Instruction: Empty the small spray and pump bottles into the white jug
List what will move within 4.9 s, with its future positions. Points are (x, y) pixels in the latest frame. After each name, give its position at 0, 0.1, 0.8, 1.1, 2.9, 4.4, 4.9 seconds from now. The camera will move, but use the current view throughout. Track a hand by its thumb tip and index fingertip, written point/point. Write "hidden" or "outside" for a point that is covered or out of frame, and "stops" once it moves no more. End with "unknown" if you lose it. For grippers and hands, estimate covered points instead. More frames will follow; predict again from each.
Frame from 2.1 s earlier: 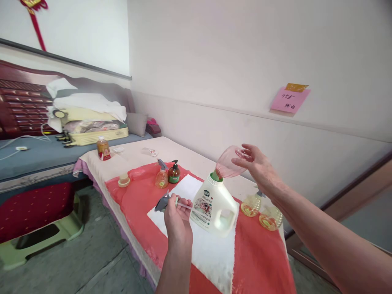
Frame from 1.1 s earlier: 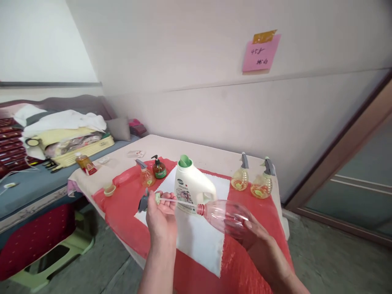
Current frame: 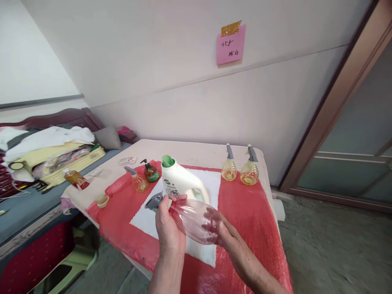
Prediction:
clear pink spray bottle: (196, 220) (191, 219) (195, 222) (196, 223) (146, 186) stops
grey spray head with tube: (157, 201) (152, 201) (157, 198) (158, 198) (130, 176) (137, 174) (137, 174)
ribbed yellow spray bottle: (249, 173) (249, 173) (249, 173) (249, 173) (249, 173) (252, 174) (251, 186)
grey spray head with pale trigger: (252, 154) (252, 154) (252, 154) (252, 154) (252, 154) (250, 152) (223, 167)
left hand: (167, 195)/(172, 201) (164, 194)/(169, 200) (167, 192)/(171, 199) (167, 193)/(171, 199) (149, 181)/(137, 179) (264, 166)/(254, 159) (260, 181)/(244, 174)
right hand: (217, 222)/(208, 210) (207, 237)/(210, 205) (219, 217)/(206, 210) (220, 214)/(204, 212) (215, 215)/(211, 208) (267, 203)/(243, 197) (278, 201)/(255, 199)

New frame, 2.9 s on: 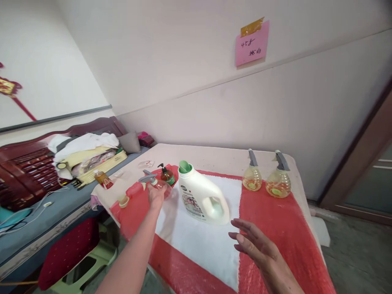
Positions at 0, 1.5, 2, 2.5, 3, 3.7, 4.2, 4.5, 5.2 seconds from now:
ribbed yellow spray bottle: (278, 185) (286, 185) (292, 202) (237, 244) (217, 241) (220, 240) (219, 238) (234, 223) (206, 180)
grey spray head with pale trigger: (281, 161) (285, 158) (258, 177) (190, 213) (171, 207) (172, 207) (154, 210) (95, 220) (119, 212)
left hand: (166, 184)/(154, 182) (299, 176)/(284, 168) (297, 196)/(275, 185) (208, 210)/(211, 201) (189, 199)/(193, 203) (188, 198)/(193, 206) (166, 196)/(171, 202) (109, 205)/(115, 212) (135, 197)/(139, 200)
right hand: (239, 231)/(233, 222) (307, 224)/(272, 213) (324, 223)/(289, 217) (245, 225)/(226, 234) (239, 244)/(225, 223) (243, 253)/(232, 224) (246, 254)/(235, 225) (256, 228)/(242, 213) unknown

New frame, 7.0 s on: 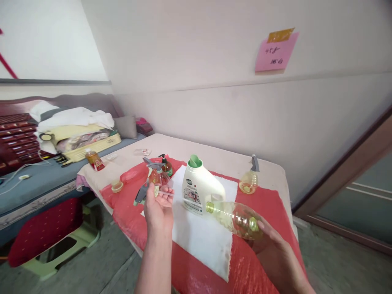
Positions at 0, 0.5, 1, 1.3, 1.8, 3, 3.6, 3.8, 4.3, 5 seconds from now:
ribbed yellow spray bottle: (238, 220) (236, 221) (242, 227) (231, 230) (227, 228) (228, 232) (237, 221) (211, 231) (167, 201) (141, 184)
grey spray head with pale trigger: (143, 194) (176, 196) (204, 199) (197, 198) (195, 198) (195, 196) (215, 184) (186, 196) (152, 179) (134, 170)
left hand: (153, 182)/(159, 187) (181, 186)/(186, 189) (206, 193)/(210, 199) (200, 193)/(203, 199) (199, 192)/(202, 198) (202, 193)/(206, 199) (258, 228)/(230, 200) (218, 229)/(197, 206) unknown
right hand: (258, 218)/(245, 208) (261, 228)/(250, 214) (261, 238)/(252, 222) (257, 231)/(234, 225) (254, 236)/(238, 218) (250, 238)/(234, 220) (252, 234)/(239, 214) (256, 246)/(238, 221) (258, 230)/(245, 220) (267, 223)/(254, 221)

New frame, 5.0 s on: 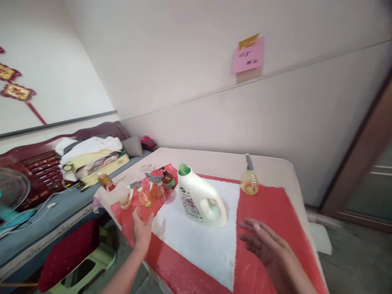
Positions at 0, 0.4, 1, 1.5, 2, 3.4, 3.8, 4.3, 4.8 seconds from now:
ribbed yellow spray bottle: (249, 183) (249, 183) (251, 183) (249, 231) (220, 244) (211, 241) (209, 241) (230, 219) (210, 172)
grey spray head with pale trigger: (249, 163) (249, 163) (251, 163) (217, 201) (179, 212) (168, 208) (157, 210) (131, 221) (129, 220)
left hand: (151, 210)/(140, 204) (256, 216)/(243, 192) (260, 168)/(254, 167) (241, 212)/(231, 202) (191, 209)/(200, 212) (180, 206)/(184, 213) (167, 204)/(173, 210) (136, 210)/(143, 213) (136, 208)/(143, 211)
right hand: (253, 221)/(245, 221) (268, 218)/(253, 225) (303, 221)/(279, 221) (280, 221)/(259, 217) (232, 230)/(217, 235) (229, 232)/(211, 232) (230, 251)/(221, 227) (245, 222)/(233, 209) (209, 168)/(210, 160)

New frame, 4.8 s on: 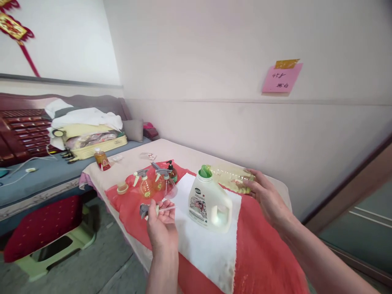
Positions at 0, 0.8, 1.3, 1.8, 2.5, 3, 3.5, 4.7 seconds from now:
ribbed yellow spray bottle: (236, 180) (214, 153) (216, 157) (247, 219) (252, 242) (244, 242) (248, 241) (235, 248)
grey spray head with pale trigger: (146, 211) (141, 210) (139, 211) (152, 207) (173, 208) (204, 211) (206, 215) (201, 211)
left hand: (154, 200)/(160, 204) (149, 200)/(155, 205) (148, 201)/(153, 205) (161, 199)/(166, 204) (180, 200)/(185, 206) (213, 209)/(217, 214) (217, 210)/(220, 215) (211, 209)/(212, 216)
right hand: (245, 178)/(242, 170) (211, 143)/(217, 136) (215, 147)/(221, 140) (266, 219)/(254, 213) (276, 242)/(258, 231) (268, 251)/(255, 234) (273, 250)/(262, 235) (259, 244)/(237, 240)

